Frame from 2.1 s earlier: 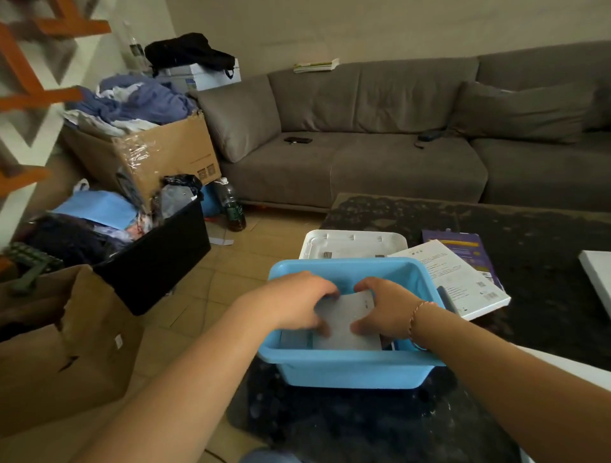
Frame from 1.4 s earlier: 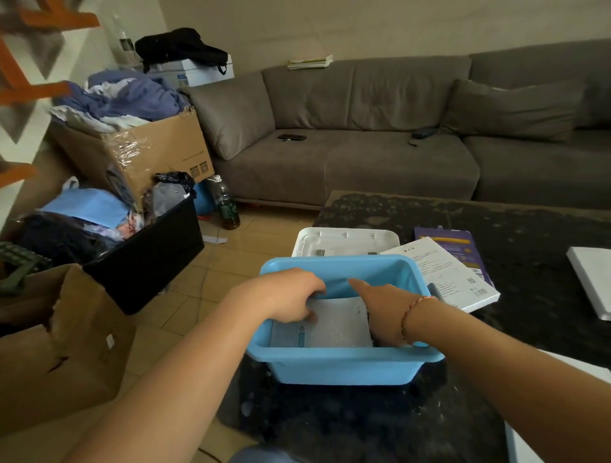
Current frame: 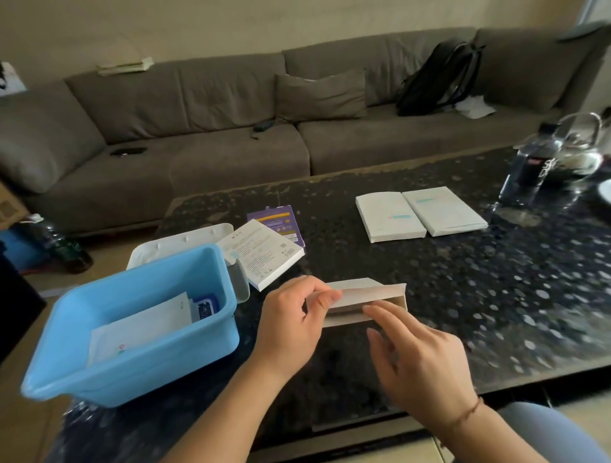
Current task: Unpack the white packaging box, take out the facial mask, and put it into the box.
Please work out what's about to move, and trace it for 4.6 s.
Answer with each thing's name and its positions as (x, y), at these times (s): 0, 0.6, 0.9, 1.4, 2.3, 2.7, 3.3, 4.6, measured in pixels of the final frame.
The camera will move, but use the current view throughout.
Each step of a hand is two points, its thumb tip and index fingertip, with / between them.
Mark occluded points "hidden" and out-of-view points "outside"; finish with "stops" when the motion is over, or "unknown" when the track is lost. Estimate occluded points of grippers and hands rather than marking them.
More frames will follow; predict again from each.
white mask packaging box with teal label: (361, 301) (369, 300) (362, 305) (361, 333) (311, 354) stops
white facial mask sachet: hidden hidden (374, 350) (462, 407) (264, 279) (178, 265) (159, 325) (135, 333)
left hand: (336, 287)/(335, 294) (346, 290)/(343, 294) (350, 305)/(344, 313) (364, 389)/(355, 385) (247, 277)/(235, 265) (104, 254)/(94, 223) (89, 307)/(94, 311) (335, 392)/(343, 382)
right hand: (372, 330)/(366, 310) (377, 357)/(370, 341) (398, 365)/(373, 354) (466, 359)/(450, 382) (286, 303)/(284, 295) (199, 248)/(199, 225) (167, 317)/(168, 274) (254, 279)/(236, 245)

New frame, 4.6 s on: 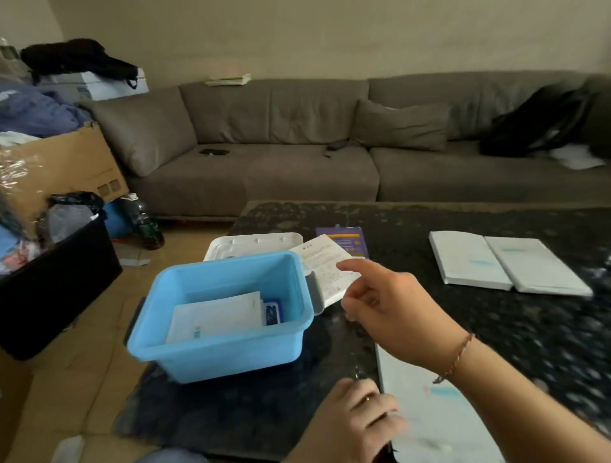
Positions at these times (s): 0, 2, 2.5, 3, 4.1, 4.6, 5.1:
white mask packaging box with teal label: (434, 406) (445, 357) (410, 342) (374, 326) stops
white facial mask sachet: hidden (504, 415) (360, 363) (257, 326) (214, 315) stops
left hand: (399, 436)/(409, 428) (420, 387)/(423, 371) unknown
right hand: (343, 297)/(330, 260) (574, 401)/(544, 386) unknown

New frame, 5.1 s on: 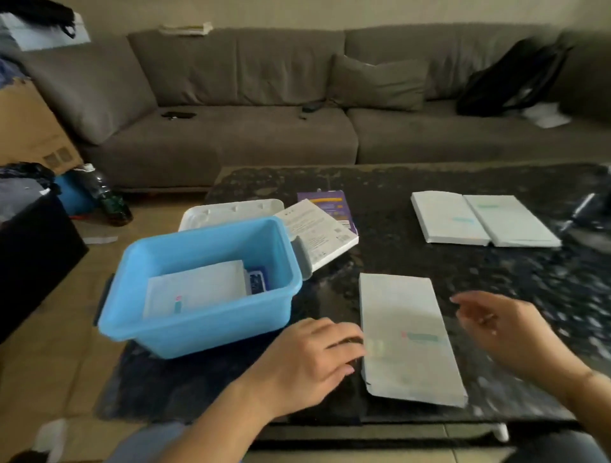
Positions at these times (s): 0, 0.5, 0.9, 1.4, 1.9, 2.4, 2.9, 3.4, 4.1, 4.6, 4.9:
white mask packaging box with teal label: (409, 336) (431, 325) (448, 313) (435, 317) (434, 320) (430, 323) (427, 324) (419, 323) (425, 326) (419, 321) (421, 304)
left hand: (350, 362)/(364, 344) (397, 359)/(407, 340) (399, 264)/(402, 245) (389, 274)/(389, 263) (393, 281)/(395, 276) (427, 302)/(427, 279) (422, 300)/(433, 275) (417, 298)/(429, 276) (440, 307)/(426, 277) (429, 321)/(423, 280) (387, 288)/(423, 265)
right hand: (466, 324)/(449, 305) (473, 353)/(457, 329) (504, 258)/(469, 258) (479, 278)/(465, 269) (485, 289)/(467, 293) (446, 283)/(434, 282) (447, 269)/(438, 265) (459, 332)/(431, 330) (476, 305)/(461, 296) (417, 302)/(434, 257) (530, 299)/(442, 284)

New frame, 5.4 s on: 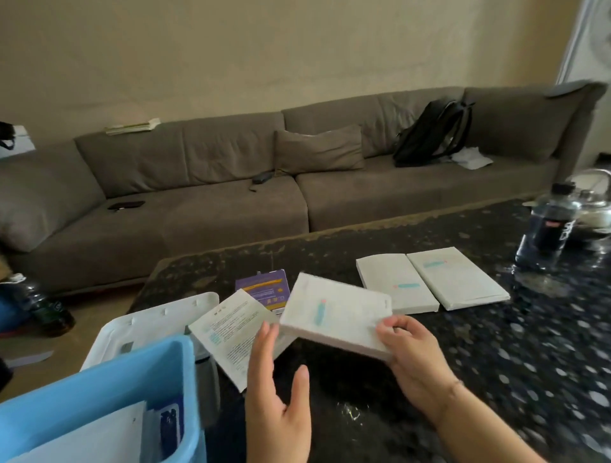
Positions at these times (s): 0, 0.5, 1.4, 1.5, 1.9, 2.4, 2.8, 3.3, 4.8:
white mask packaging box with teal label: (337, 315) (332, 292) (326, 301) stops
white mask packaging box with teal label: (397, 283) (397, 283) (405, 292) (409, 303) (436, 356) (366, 429) outside outside outside
left hand: (303, 365)/(281, 319) (346, 335)/(345, 294) (412, 321)/(387, 290) (413, 332)/(387, 300) (416, 377)/(417, 336) (372, 402)/(367, 368) (339, 424)/(337, 400) (330, 415)/(326, 390) (294, 415)/(295, 432)
right hand: (372, 331)/(378, 326) (354, 331)/(342, 318) (439, 300)/(439, 294) (438, 316)/(433, 299) (473, 355)/(461, 355) (390, 384)/(405, 320) (332, 408)/(332, 367) (337, 368)/(337, 366) outside

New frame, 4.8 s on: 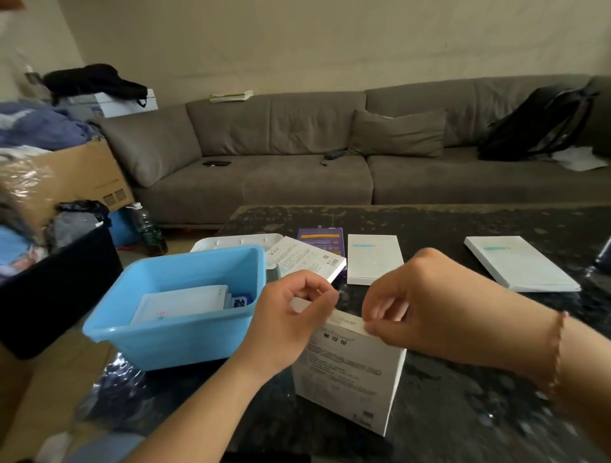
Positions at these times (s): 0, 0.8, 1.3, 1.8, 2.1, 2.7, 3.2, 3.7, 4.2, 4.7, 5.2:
white mask packaging box with teal label: (347, 368) (349, 364) (347, 365) (340, 369) (355, 303) (365, 324) (350, 317) (349, 330) (367, 349) (367, 358) (351, 362)
white facial mask sachet: hidden hidden hidden hidden hidden hidden hidden hidden (392, 413) outside (313, 434)
left hand: (339, 289)/(338, 298) (319, 294)/(325, 282) (307, 312)/(299, 302) (291, 336)/(307, 332) (311, 293)/(326, 286) (336, 332)/(354, 308) (327, 318)/(350, 293) (330, 330)/(358, 304) (342, 382)/(374, 364) outside/(384, 411) (313, 427)/(313, 400)
right hand: (362, 324)/(364, 332) (339, 314)/(333, 293) (357, 317)/(362, 315) (364, 361)/(364, 295) (417, 291)/(402, 240) (395, 333)/(386, 338) (361, 340)/(362, 353) (365, 355)/(370, 360) (400, 413)/(406, 436) outside (377, 339)/(354, 349)

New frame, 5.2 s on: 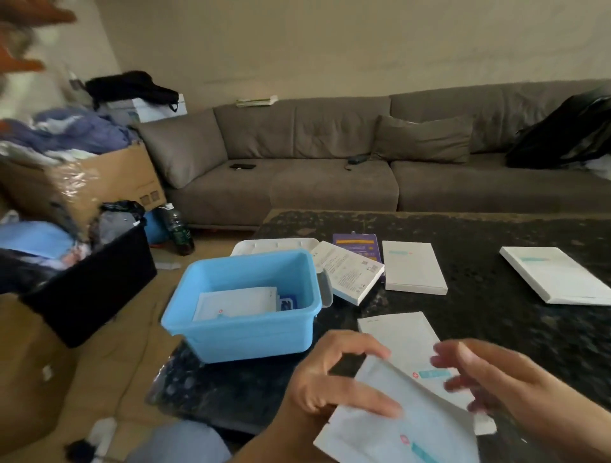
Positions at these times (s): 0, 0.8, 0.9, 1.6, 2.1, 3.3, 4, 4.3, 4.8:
white mask packaging box with teal label: (412, 355) (412, 355) (412, 355) (412, 355) (412, 355) (420, 336) (417, 341) (413, 340) (402, 355)
white facial mask sachet: (401, 425) (243, 284) (248, 292) (248, 304) (234, 304) stops
white facial mask sachet: hidden hidden hidden hidden hidden hidden (405, 352) (420, 367) (431, 402)
left hand: (401, 419)/(398, 396) (235, 277)/(244, 250) (238, 298)/(248, 260) (230, 319)/(246, 294) (262, 263)/(264, 248) (407, 322)/(409, 327) (399, 317)/(398, 319) (397, 324)/(400, 328) (393, 382)/(399, 384)
right hand: (466, 344)/(421, 352) (257, 274)/(267, 259) (252, 287)/(261, 274) (267, 296)/(274, 278) (286, 266)/(284, 258) (432, 352)/(428, 348) (416, 360)/(413, 349) (450, 374)/(426, 372) (471, 391)/(451, 402)

